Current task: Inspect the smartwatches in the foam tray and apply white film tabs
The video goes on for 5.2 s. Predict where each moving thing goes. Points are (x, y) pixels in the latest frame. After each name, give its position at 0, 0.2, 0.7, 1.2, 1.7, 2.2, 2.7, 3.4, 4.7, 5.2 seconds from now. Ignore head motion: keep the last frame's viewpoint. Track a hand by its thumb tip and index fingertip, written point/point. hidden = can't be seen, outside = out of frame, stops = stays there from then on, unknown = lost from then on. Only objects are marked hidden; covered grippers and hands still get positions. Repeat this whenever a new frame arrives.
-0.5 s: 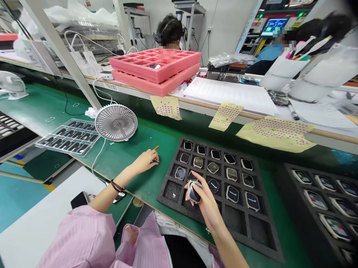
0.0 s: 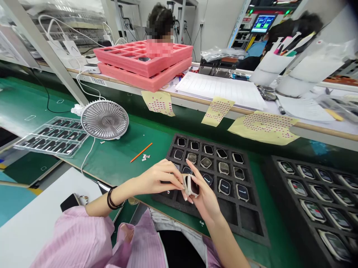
stack of smartwatches: (191, 185) (192, 188) (193, 189) (192, 190) (185, 199) (190, 191) (192, 187) (195, 193) outside outside
left hand: (181, 189)/(182, 191) (182, 190)/(185, 192) (183, 191)/(185, 195) (182, 192)/(186, 197) (183, 205)/(176, 194) (147, 157)/(150, 156) (173, 171)/(174, 172) (189, 193)/(190, 193) outside outside
right hand: (191, 174)/(187, 160) (190, 176)/(185, 161) (193, 176)/(188, 161) (191, 178)/(187, 162) (182, 185)/(184, 168) (189, 178)/(189, 164) (191, 174)/(186, 160) (189, 175)/(180, 169) outside/(250, 227) outside

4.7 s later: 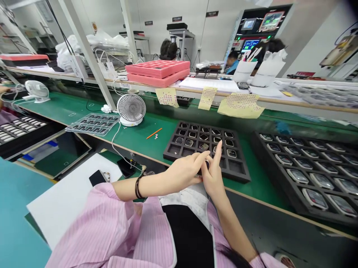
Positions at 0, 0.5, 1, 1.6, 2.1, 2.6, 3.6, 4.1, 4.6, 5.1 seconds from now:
stack of smartwatches: (206, 163) (204, 176) (201, 175) (199, 155) (204, 143) (204, 143) (208, 144) (207, 144) (203, 143) (200, 146)
left hand: (202, 178)/(211, 155) (197, 188)/(207, 178) (200, 183)/(211, 170) (197, 163)/(207, 151) (200, 149)/(208, 129) (197, 143)/(204, 131) (196, 135)/(202, 128) (196, 138)/(203, 130) (196, 147)/(206, 135) (193, 148)/(201, 137)
right hand: (201, 156)/(222, 141) (199, 181)/(224, 159) (203, 175)/(190, 160) (197, 152)/(197, 135) (201, 140)/(202, 131) (201, 138)/(203, 131) (205, 140)/(206, 132) (204, 141)/(205, 131) (199, 140)/(200, 132) (196, 141)/(196, 133)

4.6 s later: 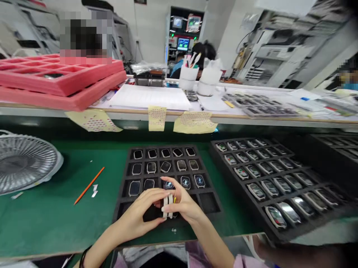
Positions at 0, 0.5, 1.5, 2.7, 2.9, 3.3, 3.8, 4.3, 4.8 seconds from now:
orange pry stick: (89, 185) (89, 185) (89, 185) (97, 179) (94, 177) (121, 177) (121, 180) (115, 176) (95, 188)
stack of smartwatches: (169, 205) (166, 212) (149, 218) stops
smartwatch: (138, 154) (138, 154) (138, 154) (134, 156) (132, 156) (120, 170) (121, 174) (118, 178) (132, 157)
left hand: (161, 216)/(171, 196) (157, 221)/(164, 203) (128, 232)/(138, 210) (92, 181)/(94, 181) (92, 180)/(94, 179) (120, 181)/(126, 185) (120, 183)/(129, 188) (116, 180)/(124, 188) (101, 188)/(100, 200)
right hand: (163, 214)/(161, 180) (158, 218)/(157, 183) (142, 214)/(134, 194) (132, 160)/(131, 154) (129, 154)/(130, 150) (117, 162)/(124, 166) (120, 164)/(127, 167) (120, 166)/(128, 173) (134, 152)/(136, 151)

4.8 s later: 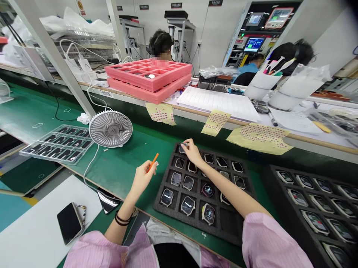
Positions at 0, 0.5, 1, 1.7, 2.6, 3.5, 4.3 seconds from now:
orange pry stick: (153, 162) (145, 168) (178, 163) (183, 163) (150, 162) (187, 165) (189, 168)
smartwatch: (195, 154) (194, 155) (189, 154) (189, 160) (194, 153) stops
smartwatch: (209, 158) (209, 158) (209, 158) (209, 158) (209, 158) (201, 158) (196, 163)
left hand: (158, 163)/(154, 172) (149, 168)/(145, 174) (177, 166)/(178, 173) (184, 165)/(184, 176) (154, 163)/(150, 170) (185, 167)/(187, 174) (187, 170)/(188, 180)
right hand: (182, 145)/(183, 144) (195, 151)/(197, 154) (188, 148)/(186, 146) (185, 151)/(188, 163) (192, 151)/(193, 150) (197, 150)/(196, 154) (193, 154)/(194, 159)

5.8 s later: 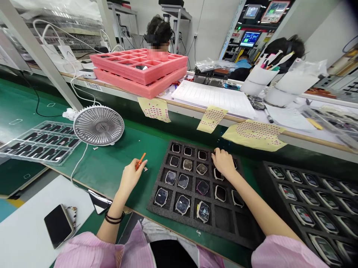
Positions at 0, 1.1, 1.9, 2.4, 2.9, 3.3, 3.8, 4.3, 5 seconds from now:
orange pry stick: (140, 162) (189, 170) (189, 169) (188, 168) (157, 162) (145, 162) (154, 160) (164, 167) (199, 179)
smartwatch: (215, 157) (202, 164) (196, 165) (193, 168) (209, 161) (217, 158) stops
smartwatch: (232, 164) (232, 164) (232, 164) (232, 164) (232, 164) (231, 163) (231, 162) (231, 163) (212, 188)
left hand: (146, 161)/(143, 168) (185, 172)/(188, 181) (186, 173)/(189, 182) (188, 170)/(186, 181) (164, 164)/(158, 173) (150, 162)/(145, 169) (157, 160)/(156, 169) (167, 168)/(167, 176) (198, 181)/(197, 194)
right hand: (213, 153)/(213, 153) (201, 154)/(201, 156) (193, 155)/(194, 160) (189, 157)/(191, 166) unknown

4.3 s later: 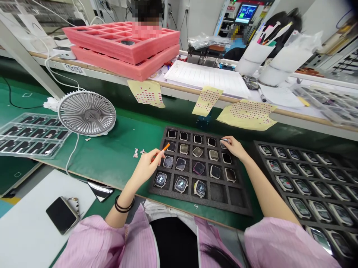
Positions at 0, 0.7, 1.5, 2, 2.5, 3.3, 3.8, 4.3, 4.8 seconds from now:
orange pry stick: (161, 153) (195, 160) (187, 159) (141, 149) (146, 147) (200, 163) (202, 164) (163, 152) (138, 149)
smartwatch: (225, 144) (209, 157) (200, 159) (225, 143) stops
smartwatch: (227, 158) (227, 158) (227, 158) (227, 158) (227, 156) (215, 155) (212, 158) (224, 152) (225, 154)
left hand: (164, 153)/(164, 161) (194, 162)/(193, 174) (195, 161)/(190, 167) (144, 151)/(142, 157) (150, 148)/(148, 151) (199, 166)/(199, 176) (203, 166)/(201, 176) (169, 155)/(163, 163) (145, 151)/(140, 156)
right hand: (221, 140)/(224, 140) (203, 147)/(201, 149) (194, 152)/(190, 154) (224, 139)/(223, 141) (225, 154)/(228, 159) (207, 149)/(204, 153) (203, 150)/(201, 159) (220, 149)/(219, 152) (219, 152)/(220, 153)

